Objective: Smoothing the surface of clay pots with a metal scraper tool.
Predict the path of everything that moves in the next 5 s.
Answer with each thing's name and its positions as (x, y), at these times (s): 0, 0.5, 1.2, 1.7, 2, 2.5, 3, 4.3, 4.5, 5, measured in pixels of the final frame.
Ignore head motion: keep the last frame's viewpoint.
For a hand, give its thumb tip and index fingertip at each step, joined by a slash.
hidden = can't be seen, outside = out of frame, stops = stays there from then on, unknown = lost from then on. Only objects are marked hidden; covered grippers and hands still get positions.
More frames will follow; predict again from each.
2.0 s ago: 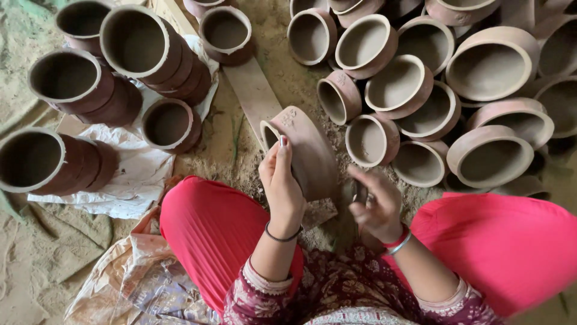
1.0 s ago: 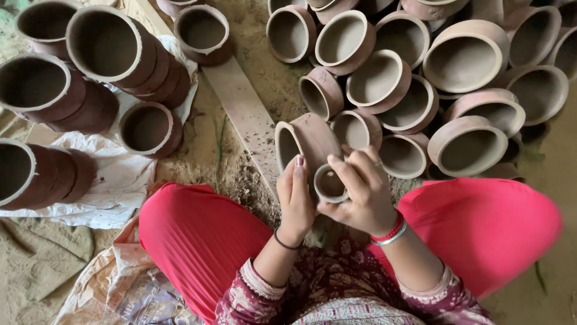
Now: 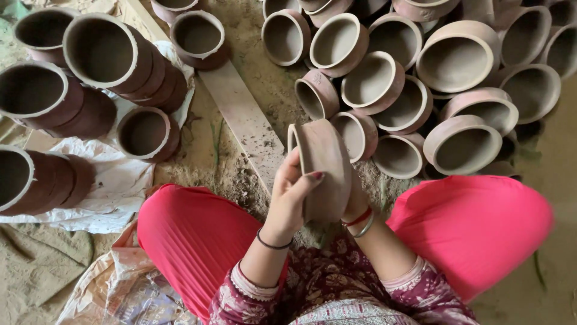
shallow clay pot: (320, 170) (317, 155) (326, 185) (291, 156) (283, 151) (318, 182) (342, 154) (292, 145) (301, 152) (324, 152)
metal ring scraper: (343, 160) (353, 137) (357, 184) (323, 201) (307, 176) hidden hidden (323, 151) (317, 119) (329, 128)
left hand: (317, 173)/(319, 149) (331, 180)/(331, 183) (300, 178)/(312, 199) (278, 164)/(290, 182) (273, 161)/(290, 173) (288, 156)/(298, 152) (363, 202)/(353, 189) (278, 137)/(288, 146) (302, 143)/(315, 149) (338, 168)/(334, 139)
right hand: (332, 160)/(335, 133) (346, 147)/(347, 117) (350, 208)/(331, 173) (307, 212)/(315, 171) (294, 193)/(302, 151) (329, 156)/(311, 147) (352, 178)/(344, 142) (310, 167)/(315, 129) (316, 129)/(312, 106) (354, 119)/(347, 99)

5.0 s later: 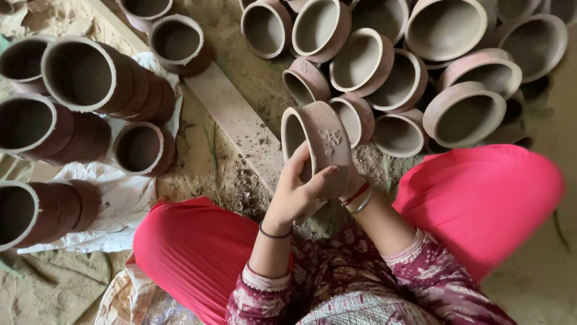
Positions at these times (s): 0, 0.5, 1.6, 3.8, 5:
shallow clay pot: (316, 150) (312, 149) (314, 159) outside hidden
metal ring scraper: (313, 128) (326, 140) (356, 136) hidden hidden
wide reddish clay pot: (86, 76) (86, 76) (86, 76) hidden (102, 93)
left hand: (330, 168)/(323, 136) (281, 159)/(292, 166) (269, 167)/(282, 167) outside (92, 73)/(103, 82)
right hand: (343, 109)/(335, 87) (324, 156)/(325, 108) (341, 163)/(329, 137) (335, 121)/(337, 115) (420, 88)/(416, 75)

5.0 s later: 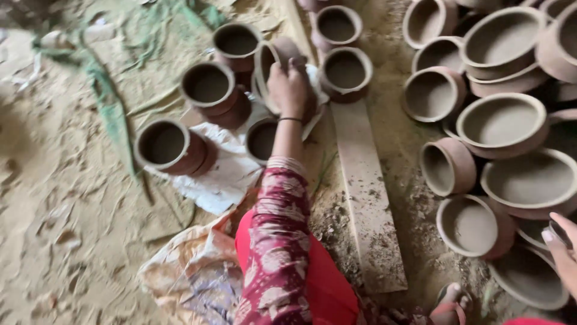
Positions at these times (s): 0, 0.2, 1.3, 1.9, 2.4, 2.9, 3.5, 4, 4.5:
metal ring scraper: hidden (465, 179) (437, 257) (445, 203) (401, 200) (450, 196) (401, 186) (416, 204) (428, 198)
wide reddish clay pot: (281, 76) (387, 99) (394, 246) (390, 210) (386, 236) (396, 199) (394, 224) stops
left hand: (290, 63)/(290, 71) (346, 82)/(355, 105) (350, 182)/(374, 183) (339, 206)/(351, 166) (352, 208)/(378, 168) (363, 181)/(355, 135) (361, 196)/(384, 171) (361, 193)/(370, 144) (375, 188)/(370, 126)
right hand: (546, 236)/(550, 222) (482, 174)/(470, 150) (440, 276)/(429, 231) (454, 207)/(455, 182) (393, 206)/(393, 184) (419, 197)/(440, 179) (399, 188)/(395, 170) (408, 206)/(413, 181) (411, 208)/(417, 185)

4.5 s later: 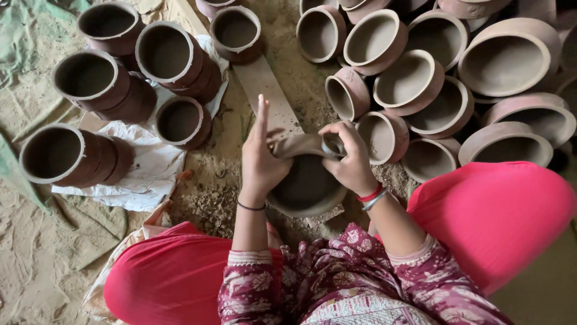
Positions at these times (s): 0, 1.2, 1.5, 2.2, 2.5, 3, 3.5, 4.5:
metal ring scraper: (334, 144) (359, 132) (339, 140) (331, 148) (310, 153) (342, 146) (317, 102) hidden
wide reddish clay pot: (304, 176) (308, 147) (314, 170) (298, 171) (297, 184) (286, 135) (300, 143) (297, 145)
left hand: (288, 153)/(254, 97) (287, 171)/(265, 131) (278, 172)/(289, 128) (268, 159)/(230, 109) (287, 164)/(264, 101) (233, 154)/(270, 124) (258, 158)/(281, 135) (247, 149)/(273, 133)
right hand: (324, 159)/(320, 136) (359, 128)/(354, 110) (332, 141)/(329, 122) (324, 155)/(324, 127) (313, 164)/(298, 150) (347, 152)/(345, 120) (309, 122)/(311, 80) (343, 125)/(330, 114)

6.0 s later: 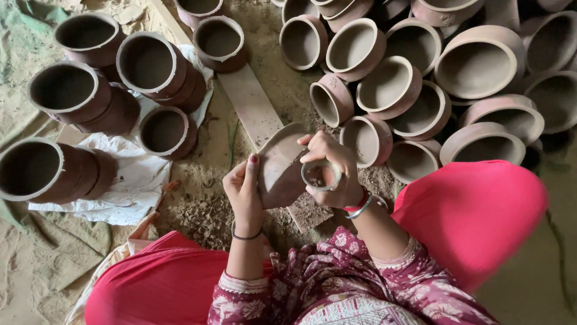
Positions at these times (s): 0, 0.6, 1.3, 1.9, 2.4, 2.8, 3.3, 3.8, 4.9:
metal ring scraper: (320, 174) (305, 178) (308, 177) (312, 177) (337, 136) (308, 169) (326, 179) (314, 167) (334, 154)
wide reddish clay pot: (288, 167) (284, 164) (295, 167) (300, 166) (295, 159) (288, 169) (292, 168) (292, 167) (292, 184)
left hand: (255, 158)/(265, 173) (242, 157)/(259, 163) (253, 178)/(259, 198) (277, 163)/(288, 176) (256, 167)/(266, 188) (281, 176)/(275, 193) (262, 165)/(273, 175) (267, 166)/(271, 187) (258, 213)/(267, 162)
right hand: (306, 188)/(305, 162) (286, 188)/(295, 155) (310, 153)/(311, 130) (317, 182)/(301, 148) (324, 147)/(322, 131) (293, 181)/(301, 143) (312, 190)/(312, 165) (300, 178)/(304, 140) (335, 162)/(318, 146)

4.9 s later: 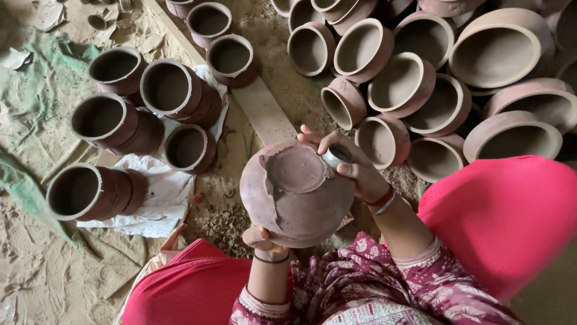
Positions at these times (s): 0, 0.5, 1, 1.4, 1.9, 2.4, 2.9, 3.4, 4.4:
metal ring scraper: (336, 158) (323, 169) (332, 162) (316, 174) (329, 157) (322, 168) (322, 162) (320, 200) (329, 198)
wide reddish clay pot: (296, 191) (279, 178) (286, 194) (277, 182) (286, 180) (283, 180) (274, 177) (264, 178) (266, 178)
left hand: (263, 222)/(271, 170) (294, 205)/(283, 165) (242, 217)/(253, 184) (291, 207)/(283, 173) (285, 210)/(276, 172) (315, 210)/(311, 186) (312, 201)/(314, 186) (295, 213)/(290, 187) (262, 221)/(258, 183)
right hand: (337, 167)/(321, 151) (325, 176)/(311, 163) (327, 174)/(320, 157) (307, 189)/(303, 167) (321, 158)/(320, 151) (315, 180)/(310, 163) (332, 166)/(305, 153) (312, 206)/(315, 185) (319, 213)/(321, 178)

